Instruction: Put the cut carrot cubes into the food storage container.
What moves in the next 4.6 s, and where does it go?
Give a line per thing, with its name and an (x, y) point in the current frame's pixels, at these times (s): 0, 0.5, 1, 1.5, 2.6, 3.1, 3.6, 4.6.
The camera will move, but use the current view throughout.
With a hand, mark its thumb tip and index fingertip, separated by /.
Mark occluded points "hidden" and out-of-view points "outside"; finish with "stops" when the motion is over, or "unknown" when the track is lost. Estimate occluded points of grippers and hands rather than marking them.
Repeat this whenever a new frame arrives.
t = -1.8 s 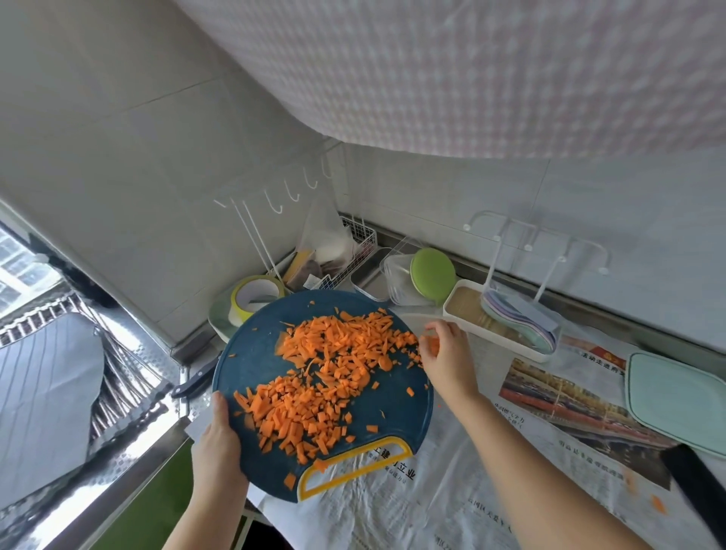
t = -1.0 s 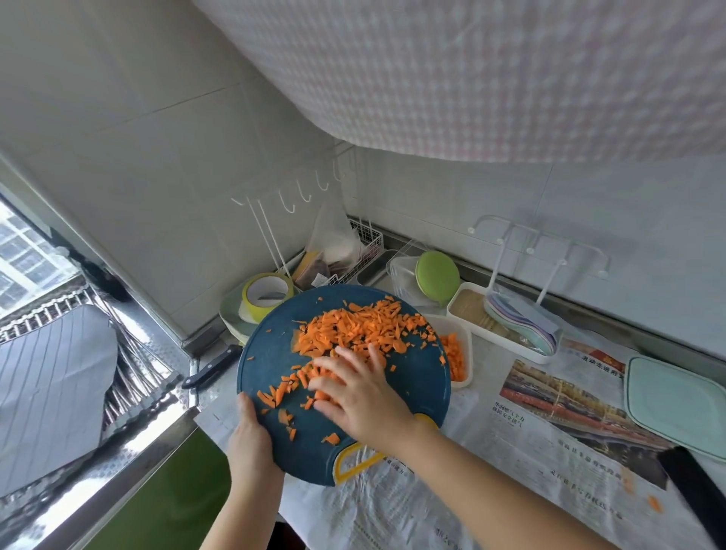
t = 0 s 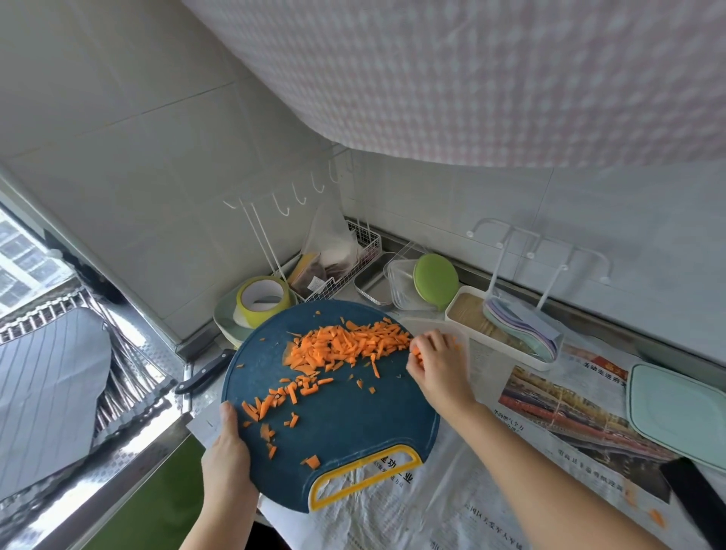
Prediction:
round blue cutting board with yellow handle: (330, 403) (320, 406) (350, 401) (356, 415) (329, 403) (342, 396) (361, 388) (337, 404)
pile of diced carrot: (338, 349) (318, 353) (364, 345) (414, 353) (419, 341) (458, 355) stops
left hand: (231, 395)/(252, 419) (216, 396)/(238, 424) (238, 395)/(264, 410) (252, 399)/(272, 415) (222, 387)/(240, 409) (222, 388)/(239, 396) (231, 368)/(257, 389) (233, 379)/(251, 402)
right hand: (414, 358)/(417, 355) (359, 350)/(360, 330) (267, 376)/(262, 353) (342, 344)/(339, 339) (423, 343)/(427, 340) (257, 424)/(246, 369) (283, 343)/(269, 313) (420, 339)/(419, 356)

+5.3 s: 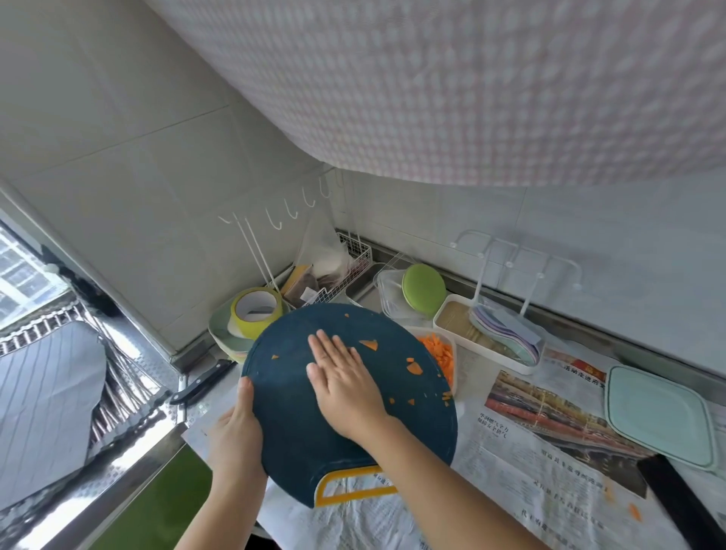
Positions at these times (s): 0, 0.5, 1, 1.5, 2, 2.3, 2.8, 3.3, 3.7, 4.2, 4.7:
round blue cutting board with yellow handle: (347, 400) (336, 400) (314, 380) (318, 381) (325, 386) (378, 414) (355, 424) (317, 381) (319, 364) (328, 358) (303, 347)
left hand: (246, 369)/(266, 397) (237, 377)/(261, 405) (212, 366)/(230, 397) (222, 363)/(243, 394) (222, 362)/(246, 383) (260, 352)/(283, 356) (250, 349)/(277, 379) (224, 335)/(237, 359) (229, 329)/(244, 352) (237, 318)/(251, 335) (210, 323)/(236, 343)
right hand: (311, 362)/(312, 332) (369, 354)/(381, 334) (362, 348)/(370, 321) (398, 363)/(407, 340) (371, 333)/(368, 318) (281, 380)/(264, 343) (384, 333)/(390, 318) (384, 323)/(383, 319) (387, 341)/(385, 318) (356, 340)/(354, 339) (423, 348)/(426, 348)

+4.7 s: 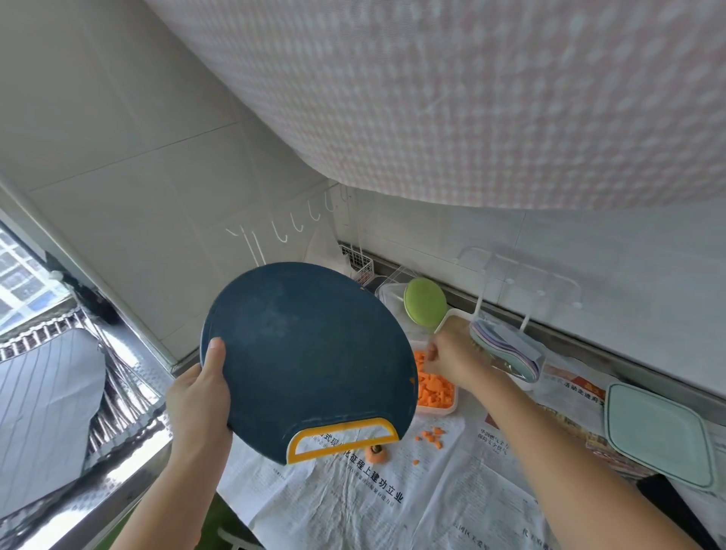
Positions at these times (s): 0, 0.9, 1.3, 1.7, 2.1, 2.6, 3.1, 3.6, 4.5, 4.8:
round blue cutting board with yellow handle: (309, 361) (316, 380) (330, 413) (307, 433) (354, 457) (416, 499) (501, 514) (534, 508) (545, 534) (552, 537)
left hand: (218, 336)/(242, 355) (224, 343)/(242, 358) (239, 352)/(249, 373) (212, 368)/(222, 388) (262, 371)/(262, 388) (330, 403)/(337, 426) (425, 417)/(426, 447) (457, 421)/(457, 439) (465, 468)/(452, 437) (464, 458)/(446, 425)
right hand: (425, 363)/(428, 363) (428, 352)/(429, 357) (392, 349)/(394, 332) (427, 349)/(422, 353) (456, 379)/(451, 376) (593, 500)/(579, 462) outside outside (719, 474)/outside outside/(725, 474)

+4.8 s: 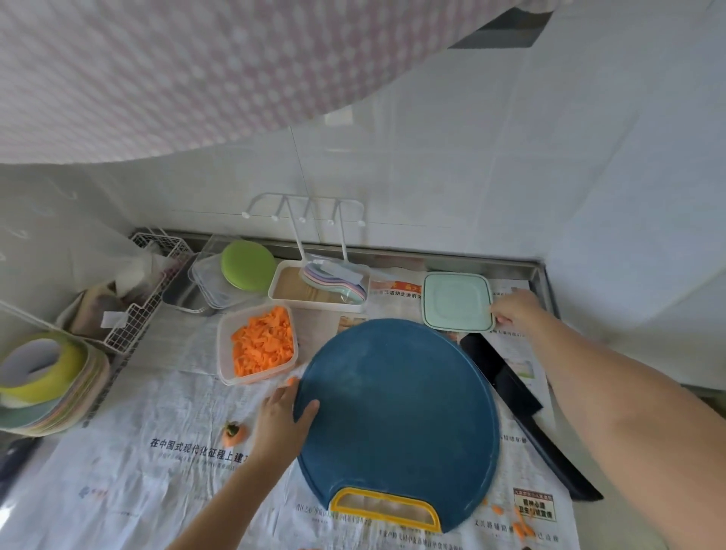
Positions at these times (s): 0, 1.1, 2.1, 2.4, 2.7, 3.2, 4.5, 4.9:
clear square food storage container: (258, 344) (258, 344) (238, 339) (244, 341) (245, 340) (245, 344) (441, 293) (470, 299)
pale green square lid: (458, 302) (258, 335) (254, 339) (258, 340) (258, 340) (256, 340) (445, 282) (471, 287)
left hand: (312, 397)/(294, 375) (217, 345)/(221, 331) (217, 335)/(226, 335) (216, 326)/(220, 323) (217, 325)/(219, 320) (215, 316)/(219, 331) (365, 325)/(355, 320) (335, 410)/(298, 381)
right hand: (500, 316)/(497, 313) (281, 336)/(298, 308) (288, 304)/(285, 322) (289, 301)/(288, 320) (292, 300)/(284, 319) (282, 305)/(288, 332) (457, 320)/(458, 318) (496, 310)/(496, 316)

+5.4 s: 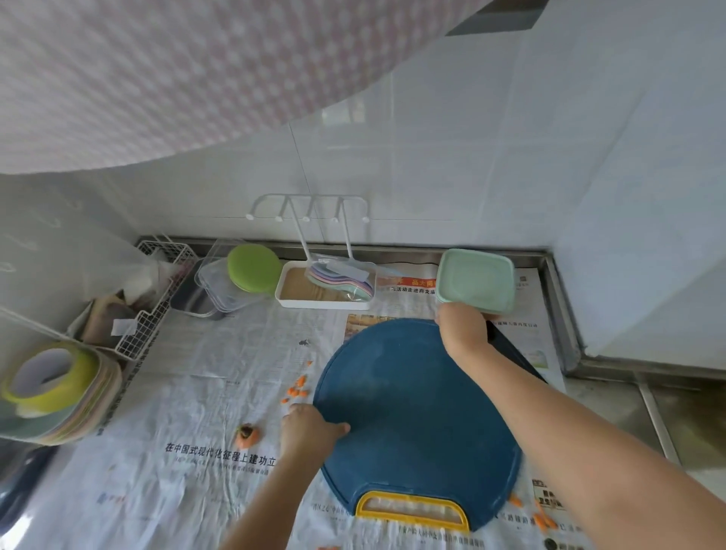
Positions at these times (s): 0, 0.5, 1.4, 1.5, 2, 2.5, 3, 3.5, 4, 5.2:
round blue cutting board with yellow handle: (416, 423) (416, 421) (364, 420) (352, 426) (410, 422) (419, 423) stops
few small carrot slices: (543, 521) (543, 521) (543, 521) (543, 521) (543, 521) (543, 521) (543, 521) (543, 521) (543, 521) (441, 480)
left hand: (346, 423)/(310, 419) (346, 449)/(286, 430) (256, 390)/(274, 415) (244, 393)/(263, 413) (313, 423)/(328, 440) (343, 435)/(318, 477) outside/(342, 545) (317, 529)/(325, 537) outside/(404, 533) (359, 539)/outside
right hand: (463, 329)/(449, 331) (459, 324)/(448, 326) (516, 501)/(515, 481) (515, 503)/(509, 463) outside/(495, 513) outside outside/(487, 546) outside outside outside

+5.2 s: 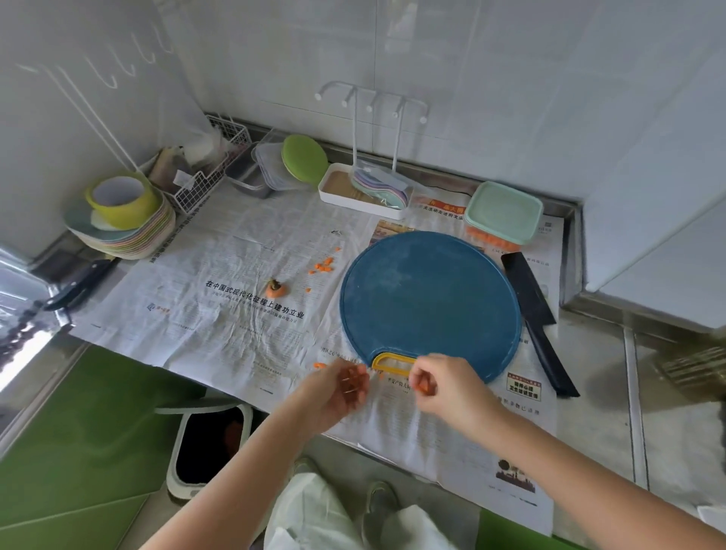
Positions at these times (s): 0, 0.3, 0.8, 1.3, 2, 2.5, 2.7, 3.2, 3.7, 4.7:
small bunch of carrot bits: (322, 265) (322, 265) (322, 265) (322, 265) (313, 266) (305, 303) (301, 279) (267, 314) hidden hidden
few small carrot slices: (423, 386) (336, 374) hidden hidden (255, 286) (248, 298) (246, 302) (249, 305) hidden hidden
left hand: (358, 370)/(367, 373) (342, 355)/(357, 353) (323, 375)/(318, 363) (292, 338)/(286, 347) (270, 278)/(279, 279) (255, 302)/(241, 307) (266, 300)/(263, 295) (278, 299)/(284, 288) (263, 272)/(253, 282) (129, 404)/(106, 417)
right hand: (419, 395)/(412, 393) (339, 359)/(331, 355) (379, 373)/(375, 373) (345, 357)/(345, 357) (288, 282)/(321, 237) (310, 318)/(296, 303) (295, 283)/(285, 273) (277, 286)/(264, 277) (298, 303)/(302, 293) (150, 418)/(144, 426)

